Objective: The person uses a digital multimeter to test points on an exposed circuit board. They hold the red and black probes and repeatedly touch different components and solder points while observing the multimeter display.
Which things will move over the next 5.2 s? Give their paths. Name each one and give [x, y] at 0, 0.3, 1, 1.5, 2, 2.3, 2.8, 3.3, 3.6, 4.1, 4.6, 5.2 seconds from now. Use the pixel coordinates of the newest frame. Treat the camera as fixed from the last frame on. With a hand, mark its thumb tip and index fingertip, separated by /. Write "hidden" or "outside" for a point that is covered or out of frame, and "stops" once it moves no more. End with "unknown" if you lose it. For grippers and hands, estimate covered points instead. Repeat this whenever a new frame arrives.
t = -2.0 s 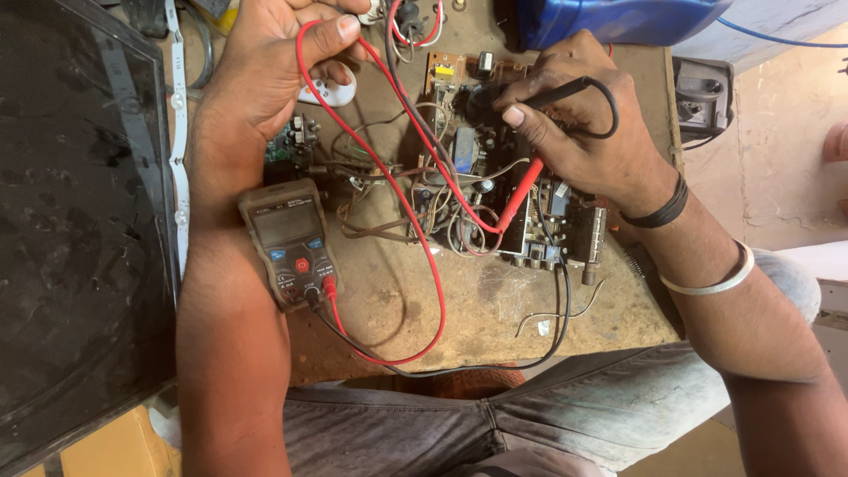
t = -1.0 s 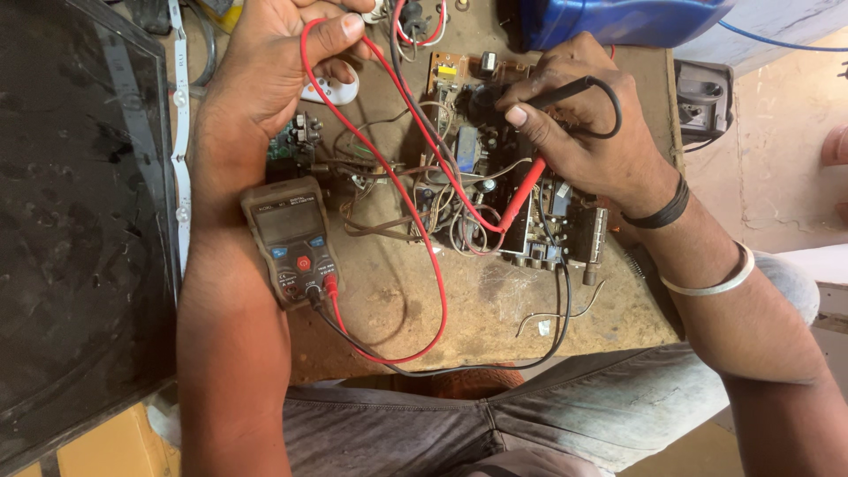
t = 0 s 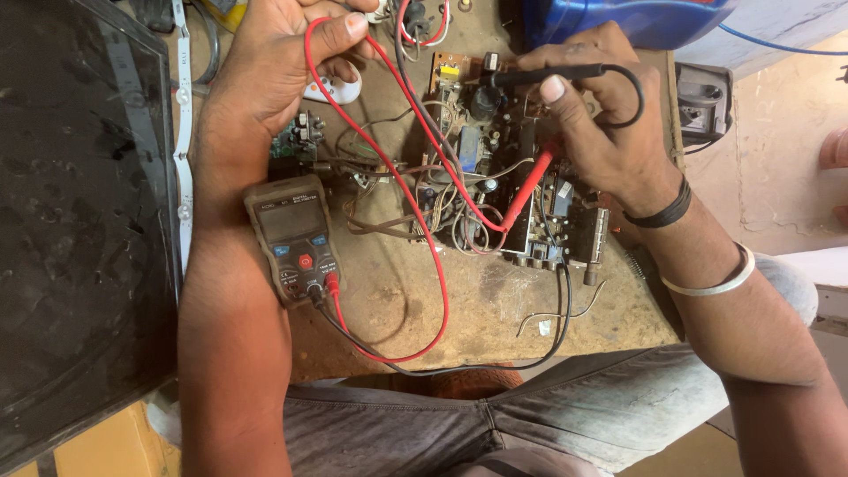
black multimeter probe: [546, 74] [530, 80] [532, 83] [537, 82] [520, 87] [518, 90] [517, 91] [514, 88] [515, 88] [524, 86] [568, 116] [547, 123]
left hand: [357, 20]/[366, 4] [358, 21]/[367, 4] [359, 24]/[370, 10] [358, 22]/[367, 5] [360, 22]/[369, 6] [360, 22]/[368, 4] [360, 23]/[369, 6] [359, 19]/[371, 21] [358, 19]/[370, 20] [359, 20]/[369, 22] [357, 23]/[368, 13] [355, 25]/[370, 15]
right hand: [545, 85]/[533, 68] [528, 94]/[519, 75] [528, 94]/[520, 77] [529, 96]/[530, 76] [529, 106]/[516, 81] [523, 108]/[512, 83] [523, 108]/[510, 83] [524, 105]/[510, 81] [525, 105]/[511, 81] [530, 101]/[511, 75] [585, 108]/[565, 109] [549, 110]/[551, 120]

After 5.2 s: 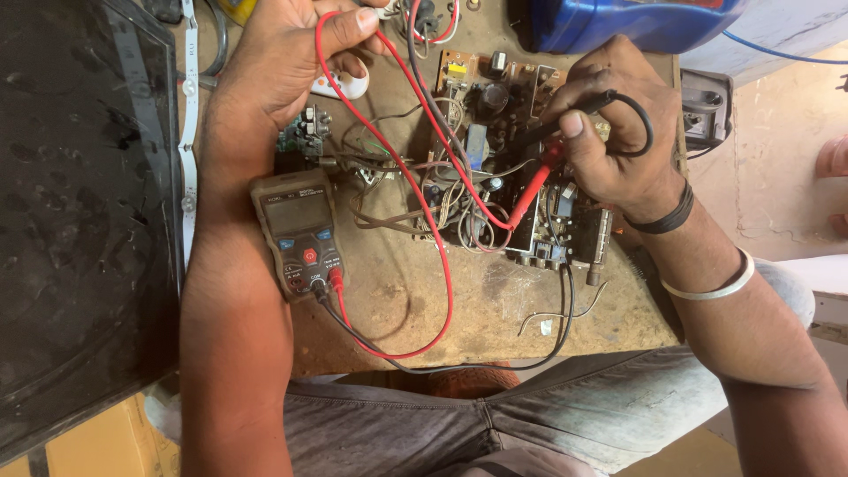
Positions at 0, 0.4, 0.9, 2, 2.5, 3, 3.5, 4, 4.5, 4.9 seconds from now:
black multimeter probe: [559, 122] [558, 121] [559, 119] [629, 102] [559, 123] [537, 127] [541, 121] [621, 76] [566, 124] [574, 106]
left hand: [368, 18]/[382, 8] [368, 15]/[380, 17] [368, 14]/[380, 14] [364, 19]/[374, 21] [365, 18]/[375, 24] [366, 14]/[372, 11] stops
right hand: [563, 109]/[563, 119] [561, 106]/[562, 118] [559, 104]/[564, 111] [646, 93]/[622, 88] [565, 103]/[562, 116] [533, 117]/[540, 125] [535, 115]/[538, 120] [658, 69]/[623, 50] [589, 105]/[568, 112] [589, 94]/[568, 105]

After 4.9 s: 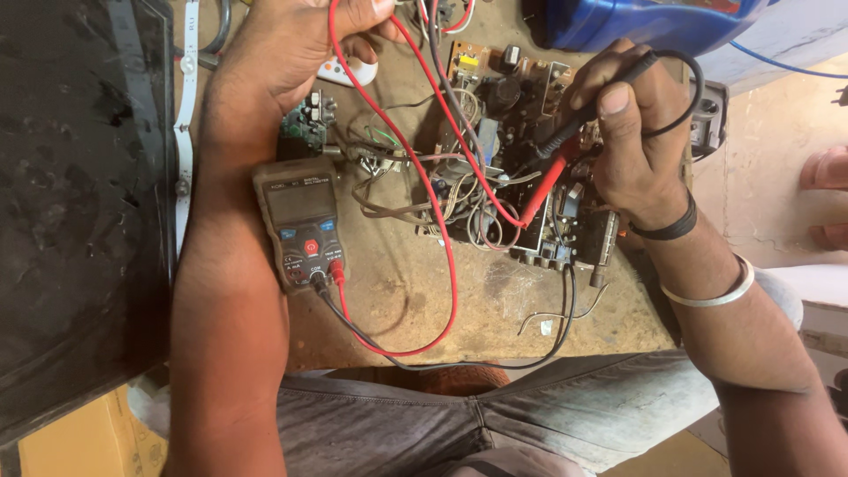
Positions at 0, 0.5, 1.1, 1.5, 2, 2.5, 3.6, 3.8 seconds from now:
black multimeter probe: [594, 107] [565, 117] [554, 122] [569, 117] [564, 123] [561, 127] [552, 136] [554, 136]
right hand: [612, 95]/[586, 106] [559, 112]/[552, 124] [538, 126]/[544, 131] [557, 111]/[559, 121] [552, 120]/[555, 126] [545, 127]/[550, 131] [536, 137]/[543, 142] [536, 139]/[546, 142]

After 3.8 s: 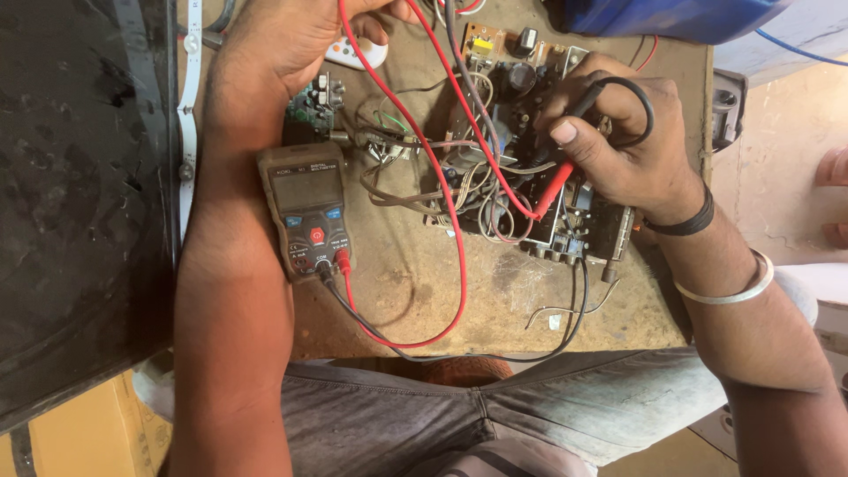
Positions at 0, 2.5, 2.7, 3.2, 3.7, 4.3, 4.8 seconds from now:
right hand: [551, 124]/[560, 128] [542, 138]/[554, 127] [546, 137]/[558, 126] [542, 141]/[552, 128] [552, 135]/[560, 132] [556, 131]/[563, 126] [559, 128]/[566, 123]

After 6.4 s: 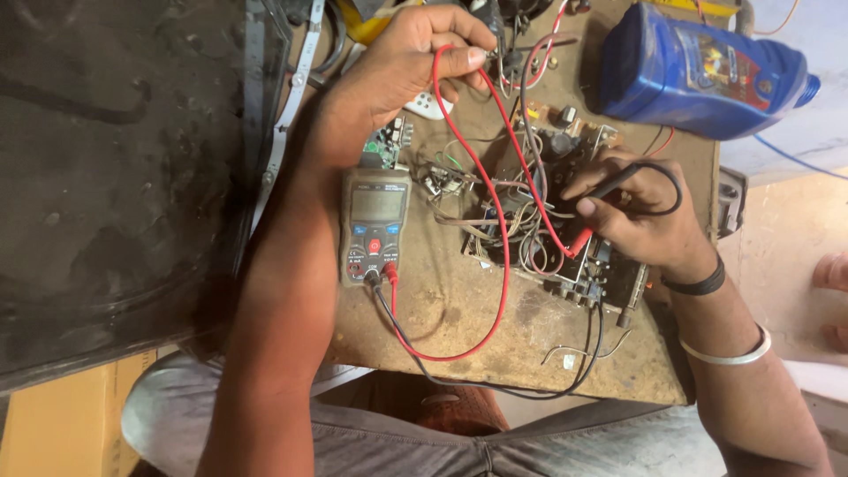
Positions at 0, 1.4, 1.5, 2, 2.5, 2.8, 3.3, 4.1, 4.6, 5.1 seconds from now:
black multimeter probe: [603, 189] [613, 183] [620, 179] [614, 183] [615, 183] [615, 188] [620, 190] [608, 185] [590, 186] [588, 188]
left hand: [478, 58]/[486, 49] [470, 58]/[472, 60] [469, 59]/[472, 61] [462, 64]/[471, 68] [472, 59]/[475, 62] [471, 61]/[474, 64] [465, 62]/[471, 68] [467, 65]/[472, 76] unknown
right hand: [582, 205]/[577, 197] [594, 189]/[591, 187] [600, 187]/[598, 187] [597, 192]/[596, 193] [595, 195]/[592, 192] [596, 198]/[593, 194] [594, 194]/[592, 194] [586, 191]/[588, 197] [565, 197]/[573, 193] [563, 199]/[570, 196]

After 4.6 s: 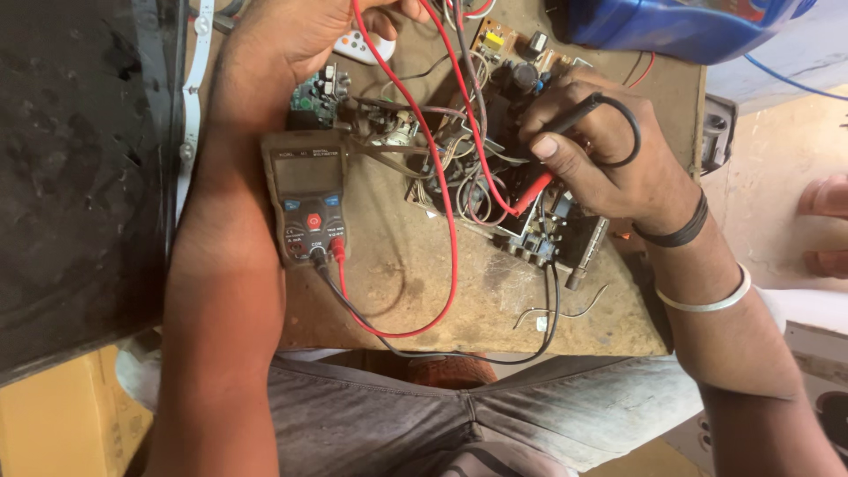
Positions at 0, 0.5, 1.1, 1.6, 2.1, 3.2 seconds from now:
right hand: [534, 140]/[543, 135] [532, 143]/[540, 138] [536, 150]/[546, 135] [538, 151]/[544, 135] [539, 161]/[544, 145] [530, 149]/[541, 141]

